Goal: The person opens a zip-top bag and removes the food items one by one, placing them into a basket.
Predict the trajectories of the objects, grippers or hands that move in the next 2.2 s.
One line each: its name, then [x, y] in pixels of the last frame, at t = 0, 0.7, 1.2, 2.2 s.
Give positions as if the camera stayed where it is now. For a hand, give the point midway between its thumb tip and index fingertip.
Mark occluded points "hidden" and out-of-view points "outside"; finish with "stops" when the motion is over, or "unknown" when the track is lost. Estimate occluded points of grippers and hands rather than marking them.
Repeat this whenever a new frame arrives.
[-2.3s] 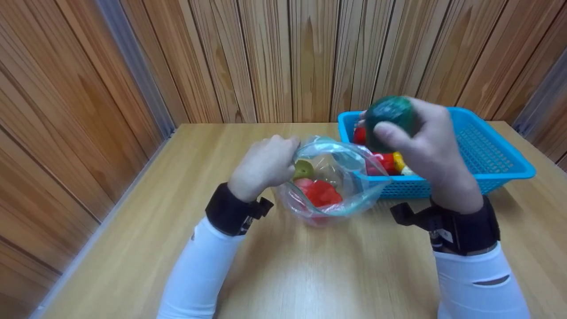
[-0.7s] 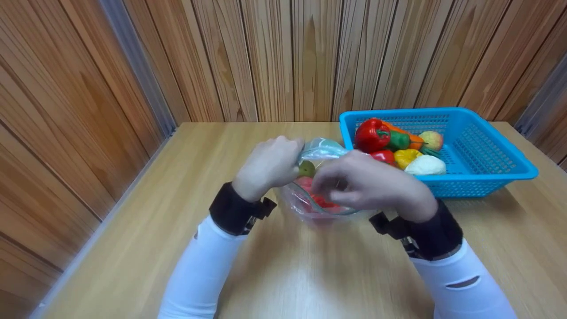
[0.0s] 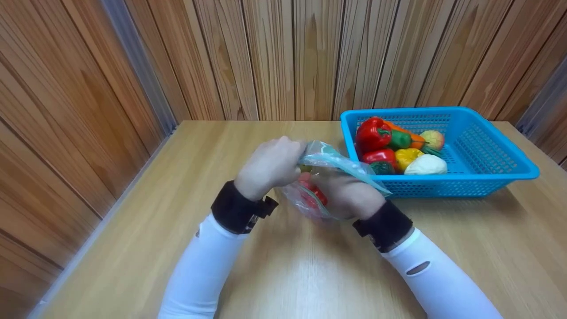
red bell pepper: [315, 195] [317, 177] [341, 147] [402, 134]
right hand: [324, 200] [318, 178] [339, 141] [421, 105]

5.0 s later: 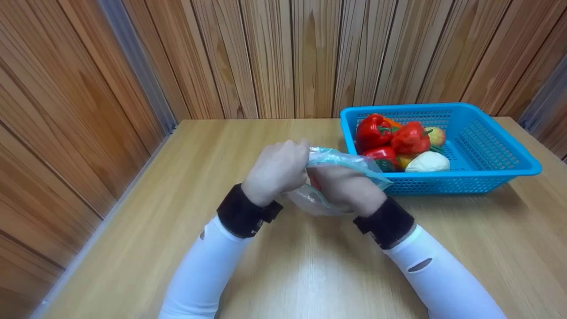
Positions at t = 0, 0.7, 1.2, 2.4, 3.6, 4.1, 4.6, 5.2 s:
clear zip-top bag: [332, 178] [322, 187] [337, 183] [335, 187] [336, 191] [338, 195] [336, 175] [322, 164]
pink peach: [315, 180] [332, 178] [372, 128] hidden [405, 148] stops
left hand: [303, 165] [302, 162] [306, 167] [299, 172] [339, 176] [339, 177] [313, 156] [297, 152]
right hand: [310, 182] [322, 183] [369, 124] [373, 129] unknown

